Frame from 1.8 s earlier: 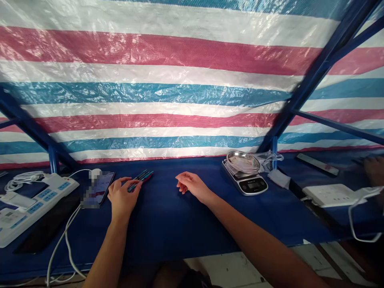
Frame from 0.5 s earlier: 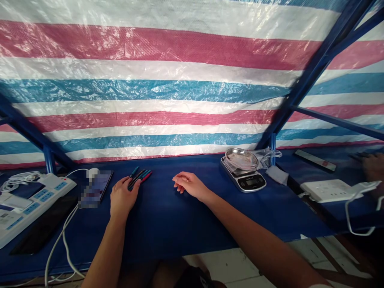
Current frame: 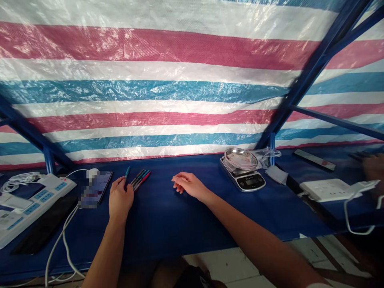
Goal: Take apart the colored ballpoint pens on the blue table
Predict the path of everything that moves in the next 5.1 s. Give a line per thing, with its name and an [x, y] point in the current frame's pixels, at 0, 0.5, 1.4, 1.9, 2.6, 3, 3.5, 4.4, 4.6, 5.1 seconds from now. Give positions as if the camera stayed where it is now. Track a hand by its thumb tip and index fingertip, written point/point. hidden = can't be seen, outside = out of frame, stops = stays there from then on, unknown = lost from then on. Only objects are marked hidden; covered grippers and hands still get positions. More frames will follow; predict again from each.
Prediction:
pen with pink translucent barrel: [126, 178] [126, 176] [165, 183] [160, 181] [158, 182] [160, 182] [155, 181] [161, 182] stops
blue pen grip section: [128, 171] [128, 171] [170, 182] [171, 180] [170, 182] [171, 183] [175, 180] [172, 187] [171, 188] [176, 189]
dark ink refill: hidden hidden hidden hidden hidden hidden [168, 179] [166, 190] [166, 190] [167, 183]
left hand: [129, 183]/[129, 176] [132, 182]/[132, 178] [159, 190]/[166, 187] [153, 182]/[150, 180] [152, 184]/[151, 181] [152, 183]/[151, 180] [151, 184]/[149, 181] [162, 190]/[162, 184] [163, 191]/[163, 190] [161, 190]/[159, 193]
right hand: [173, 178]/[173, 182] [172, 179]/[172, 183] [172, 179]/[172, 179] [173, 177]/[174, 178] [171, 183]/[172, 180] [172, 179]/[173, 182] [174, 177]/[174, 176] [173, 188]/[169, 187] [173, 188]/[170, 187] [182, 178]/[182, 174]

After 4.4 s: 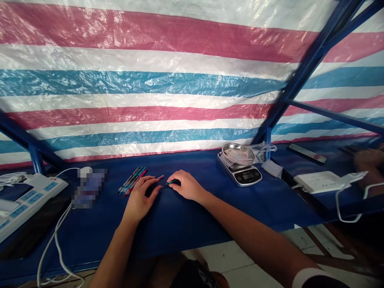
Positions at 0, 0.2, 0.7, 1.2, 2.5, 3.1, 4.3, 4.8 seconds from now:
blue pen grip section: [170, 183] [168, 184] [174, 185] [179, 185] stops
left hand: [159, 187]/[159, 181] [160, 187]/[161, 186] [159, 187]/[156, 190] [158, 187]/[158, 181] [156, 184]/[156, 182] [151, 182]/[152, 181] unknown
right hand: [170, 185]/[167, 184] [171, 184]/[167, 184] [179, 174]/[179, 170] [175, 177]/[176, 175] [173, 176]/[175, 178] stops

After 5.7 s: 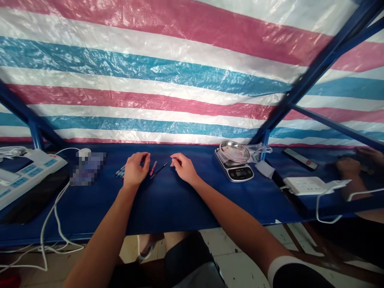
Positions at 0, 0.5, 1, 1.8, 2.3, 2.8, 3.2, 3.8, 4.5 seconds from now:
pen with pink translucent barrel: [153, 168] [153, 168] hidden hidden hidden [159, 164] [161, 164] [168, 168] [167, 171]
blue pen grip section: [174, 171] [174, 171] hidden hidden [170, 162] hidden hidden hidden [171, 170]
dark ink refill: [159, 170] [159, 170] [160, 167] [159, 167] [170, 156] stops
left hand: [150, 156]/[150, 155] [149, 160]/[151, 158] [155, 165]/[157, 163] [150, 165]/[155, 159] [156, 170]/[161, 164] [162, 170]/[162, 167] [164, 172]/[165, 170] [168, 175]/[171, 171] [169, 179]/[168, 166]
right hand: [174, 159]/[170, 157] [172, 160]/[172, 158] [168, 168]/[166, 165] [164, 170]/[162, 162] [167, 166]/[172, 154] [169, 166]/[170, 166] [170, 166]/[171, 167] [173, 165]/[170, 162] [174, 163]/[170, 159]

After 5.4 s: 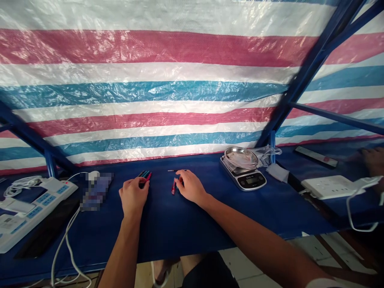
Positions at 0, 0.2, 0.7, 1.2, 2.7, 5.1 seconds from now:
red pen with translucent barrel: [148, 178] [153, 177] [163, 177] [160, 172] [153, 174] [178, 180]
pink pen grip section: [150, 174] [158, 172] [171, 177] [172, 175] [171, 177] [174, 177]
left hand: [148, 180]/[146, 181] [153, 178]/[152, 179] [165, 181]/[160, 173] [161, 179]/[159, 173] [164, 180]/[161, 175] [167, 204]/[159, 189]
right hand: [177, 179]/[175, 175] [175, 179]/[175, 174] [176, 173]/[175, 174] [176, 171]/[176, 174] [173, 175]/[174, 176] [176, 174]/[177, 175]

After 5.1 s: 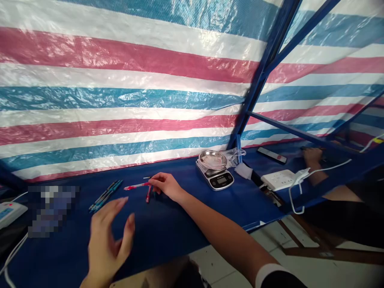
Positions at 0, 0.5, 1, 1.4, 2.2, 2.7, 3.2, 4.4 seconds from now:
red pen with translucent barrel: [133, 187] [147, 178] [154, 176] [150, 182] [148, 181] [148, 181] [147, 180] [147, 184]
pink pen grip section: [146, 184] [159, 175] [163, 176] [159, 182] [159, 180] [160, 180] [160, 180] [162, 183]
left hand: [133, 213]/[126, 198] [132, 170]/[136, 168] [147, 172]/[151, 173] [143, 179]/[145, 182] [145, 180]/[146, 180] [147, 181]/[146, 178] [145, 181]/[144, 176] [149, 185]/[150, 183]
right hand: [147, 181]/[150, 182] [159, 169]/[162, 173] [163, 172]/[166, 175] [161, 183]/[162, 180] [161, 178]/[161, 181] [161, 179]/[161, 179] [161, 178]/[161, 177] [161, 183]/[161, 183]

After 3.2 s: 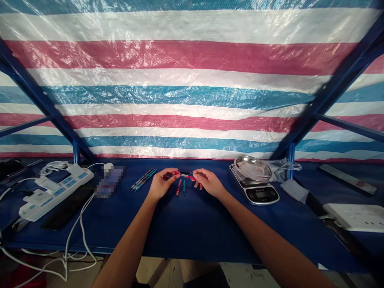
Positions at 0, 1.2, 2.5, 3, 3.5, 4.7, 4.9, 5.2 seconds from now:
red pen with translucent barrel: [179, 174] [179, 178] [177, 173] [171, 171] hidden hidden hidden hidden
pink pen grip section: [192, 178] [194, 181] [195, 177] [191, 177] [188, 176] [201, 171] [198, 172] [194, 178]
left hand: [179, 176]/[178, 170] [181, 180]/[182, 178] [177, 177]/[180, 172] [172, 173]/[176, 170] [176, 176]/[179, 173] [176, 176]/[178, 171] stops
right hand: [194, 176]/[192, 174] [193, 180]/[193, 181] [197, 177]/[191, 174] [193, 178]/[186, 173] [192, 177]/[186, 174] [205, 168]/[205, 170] [202, 171]/[203, 172] [195, 177]/[199, 179]

